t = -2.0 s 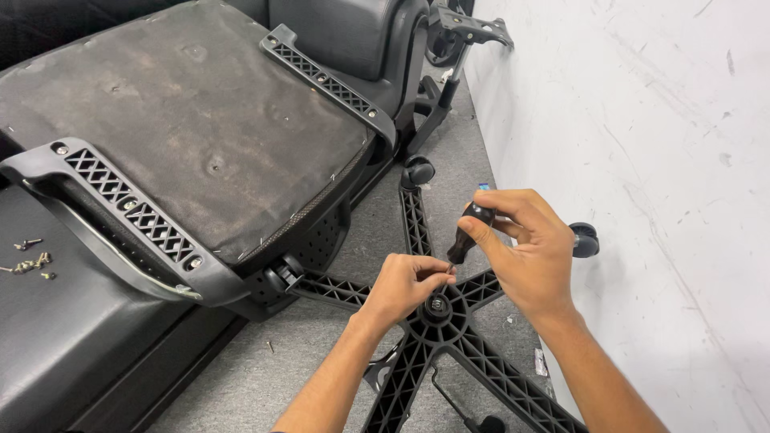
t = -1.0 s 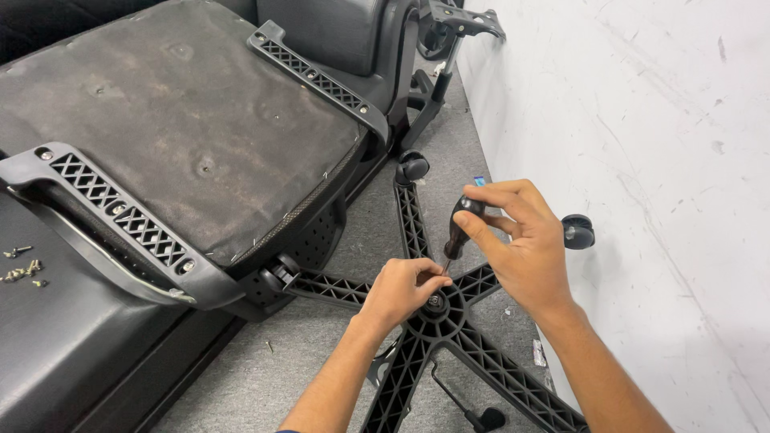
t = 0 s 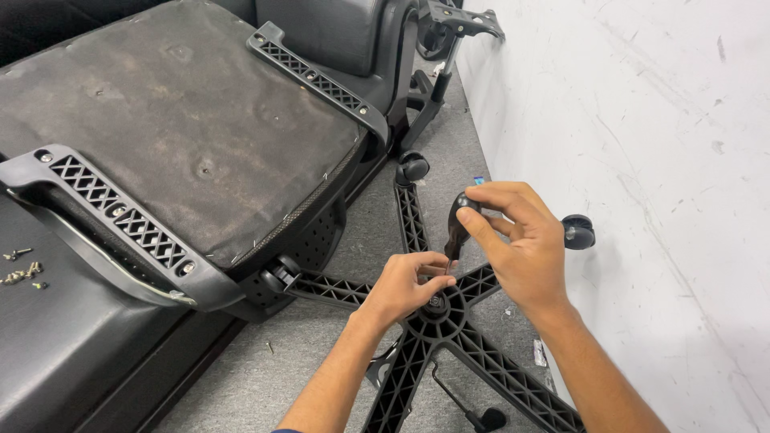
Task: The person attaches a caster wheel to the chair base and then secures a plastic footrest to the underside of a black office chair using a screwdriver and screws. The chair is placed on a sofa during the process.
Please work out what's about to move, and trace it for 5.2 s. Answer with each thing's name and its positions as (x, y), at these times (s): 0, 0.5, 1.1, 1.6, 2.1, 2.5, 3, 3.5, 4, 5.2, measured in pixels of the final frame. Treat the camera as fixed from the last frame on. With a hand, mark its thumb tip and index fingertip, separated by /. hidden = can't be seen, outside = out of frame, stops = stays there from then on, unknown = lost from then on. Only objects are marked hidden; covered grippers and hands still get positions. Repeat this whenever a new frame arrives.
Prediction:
black-handled screwdriver: (456, 241) (457, 240) (457, 242) (451, 243) (454, 244) (447, 242) (424, 240) (453, 307) (457, 310) (472, 318)
black five-legged chair base with casters: (434, 308) (434, 308) (434, 308) (434, 308) (434, 308) (434, 308) (412, 323) (402, 315) (418, 311) (419, 351)
left hand: (455, 279)/(453, 263) (453, 283)/(448, 266) (449, 283)/(447, 274) (447, 281)/(448, 274) (449, 281)/(445, 271) (445, 280)/(440, 271) (393, 306)/(380, 295) (389, 299)/(380, 306) (384, 310)/(382, 317) (399, 316)/(393, 318)
right hand: (467, 214)/(467, 194) (472, 216)/(472, 194) (464, 223)/(468, 198) (465, 218)/(454, 196) (451, 228)/(454, 199) (466, 221)/(460, 196) (407, 258)/(418, 246) (407, 304)/(417, 289) (408, 308)/(413, 293) (426, 316)/(427, 300)

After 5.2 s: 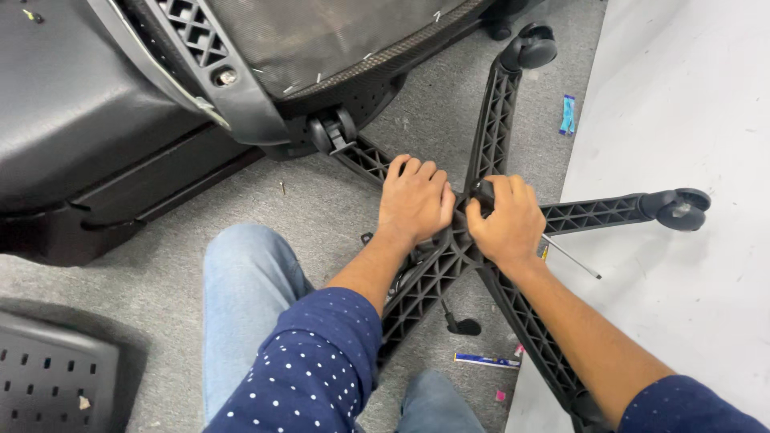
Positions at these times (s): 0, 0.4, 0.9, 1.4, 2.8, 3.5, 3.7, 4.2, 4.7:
black-handled screwdriver: (523, 224) (538, 208) (457, 254) (441, 277) (401, 196) (390, 212) (388, 221) (363, 215) (356, 188)
black five-legged chair base with casters: (472, 229) (486, 210) (479, 278) (459, 335) (505, 104) stops
black office chair seat with backrest and armrests: (307, 42) (307, 42) (307, 42) (307, 42) (307, 42) outside outside outside outside
left hand: (447, 187)/(438, 186) (469, 184)/(463, 186) (397, 181)/(392, 186) (348, 203)/(348, 220) (328, 145)/(320, 153) (345, 161)/(324, 175) (342, 146)/(325, 167) (341, 146)/(322, 152) (256, 36)/(250, 88)
right hand: (474, 200)/(485, 185) (485, 193)/(500, 177) (436, 259)/(454, 252) (409, 286)/(438, 272) (372, 208)/(394, 210) (363, 222)/(384, 219) (359, 228)/(384, 228) (337, 222)/(369, 196) (327, 191)/(359, 176)

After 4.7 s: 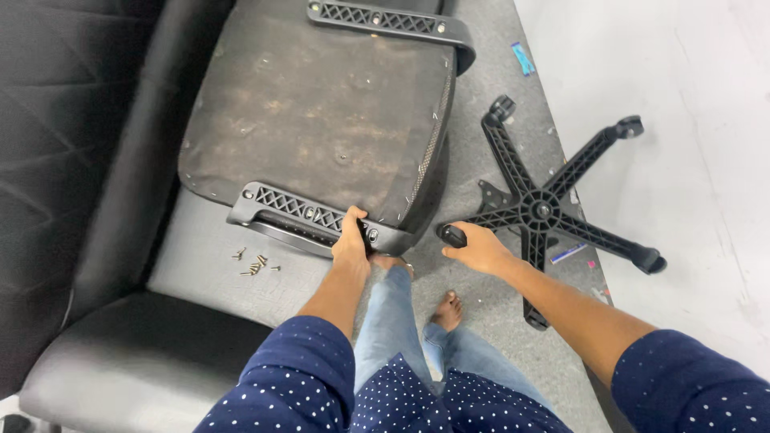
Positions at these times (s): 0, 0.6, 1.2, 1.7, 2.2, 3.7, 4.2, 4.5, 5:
black-handled screwdriver: (455, 237) (413, 245) (370, 187) (307, 165) (275, 191) (189, 146) (94, 197) outside outside
black office chair seat with backrest and armrests: (325, 132) (321, 139) (305, 121) (291, 114) (293, 144) (255, 139) (254, 132) (242, 155) (239, 169)
left hand: (362, 209)/(362, 231) (295, 212)/(305, 228) (251, 182)/(267, 208) (167, 188)/(211, 218) (213, 266)/(236, 281) (187, 292)/(257, 267) (192, 294)/(259, 287) (164, 313)/(161, 335) (98, 308)/(76, 303)
right hand: (444, 252)/(448, 228) (380, 195)/(388, 208) (313, 149)/(349, 152) (251, 142)/(280, 125) (211, 164)/(241, 149) (85, 124)/(108, 121) outside/(8, 162) outside outside

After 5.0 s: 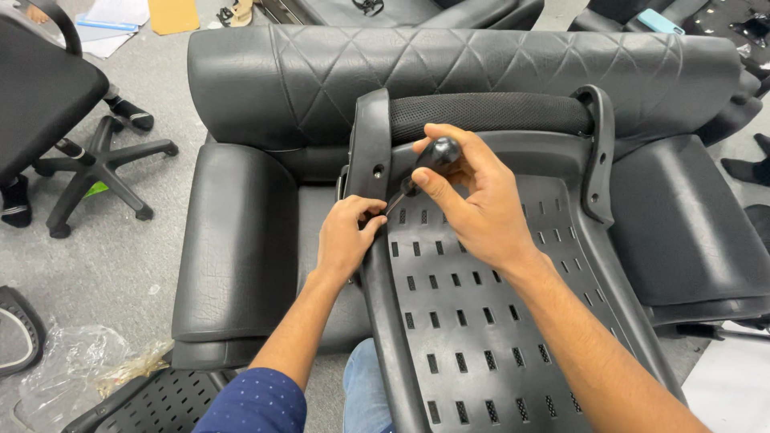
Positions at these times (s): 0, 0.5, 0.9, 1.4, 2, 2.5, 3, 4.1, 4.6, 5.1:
black-handled screwdriver: (419, 176) (414, 176) (411, 175) (419, 184) (468, 166) (589, 208) (630, 261) (638, 285) (632, 248) (525, 217)
black office chair seat with backrest and armrests: (487, 247) (493, 251) (495, 252) (497, 251) (501, 243) (515, 242) (514, 237) (512, 242) (545, 235) (543, 249)
left hand: (385, 220)/(383, 205) (375, 214)/(377, 204) (376, 214)/(381, 204) (378, 213)/(382, 206) (375, 195)/(356, 184) (387, 198)/(355, 189) (409, 229)/(362, 188) (419, 211)/(378, 169) (428, 221)/(378, 186) (425, 233)/(370, 200)
right hand: (419, 176)/(425, 127) (409, 183)/(416, 129) (409, 188)/(416, 143) (398, 191)/(421, 157) (508, 134)/(518, 103) (569, 210)/(590, 204) (597, 268)/(623, 279) (607, 286)/(648, 282) (594, 224)/(608, 240) (524, 193)/(533, 189)

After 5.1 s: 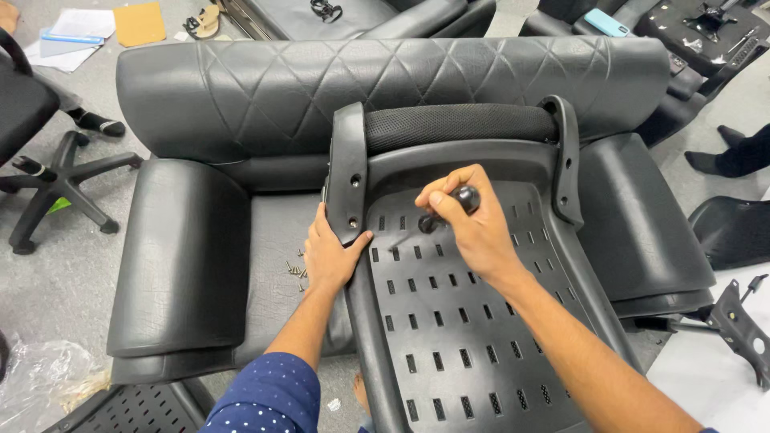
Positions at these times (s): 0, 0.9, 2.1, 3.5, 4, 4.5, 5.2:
black-handled screwdriver: (438, 216) (391, 132) (376, 119) (390, 119) (380, 120) (379, 125) (377, 133)
black office chair seat with backrest and armrests: (467, 247) (455, 257) stops
left hand: (371, 235)/(318, 204) (364, 185)/(369, 164) (361, 175)/(367, 166) (363, 176)/(372, 168) (359, 174)/(367, 167) (332, 158)/(326, 146) (354, 178)/(338, 167)
right hand: (436, 194)/(445, 191) (393, 120)/(405, 78) (379, 112)/(381, 61) (387, 94)/(412, 66) (375, 107)/(390, 65) (379, 100)/(398, 66) (378, 117)/(391, 66)

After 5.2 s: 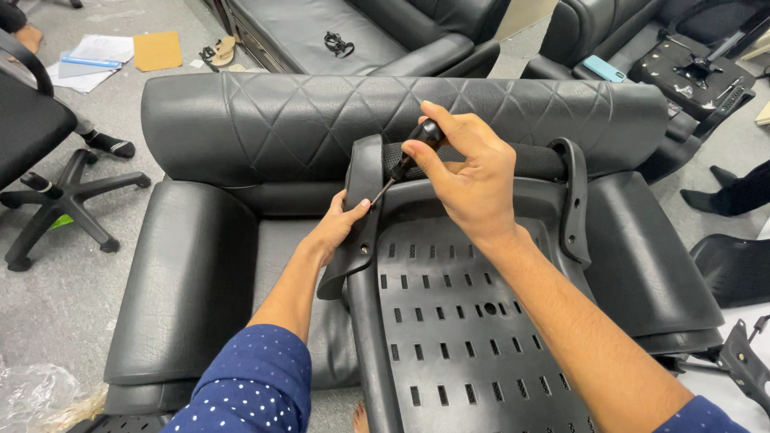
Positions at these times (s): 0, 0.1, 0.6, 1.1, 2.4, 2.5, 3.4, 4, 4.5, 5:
left hand: (369, 200)/(351, 189) (366, 199)/(350, 190) (359, 207)/(348, 182) (383, 214)/(374, 204) (390, 237)/(342, 200) stops
right hand: (408, 147)/(423, 102) (406, 148)/(414, 104) (405, 147)/(425, 113) (404, 145)/(419, 113) (411, 139)/(425, 116) (412, 139)/(425, 114) (406, 127)/(409, 124) (394, 135)/(412, 139) (397, 123)/(402, 139) (417, 119)/(423, 127)

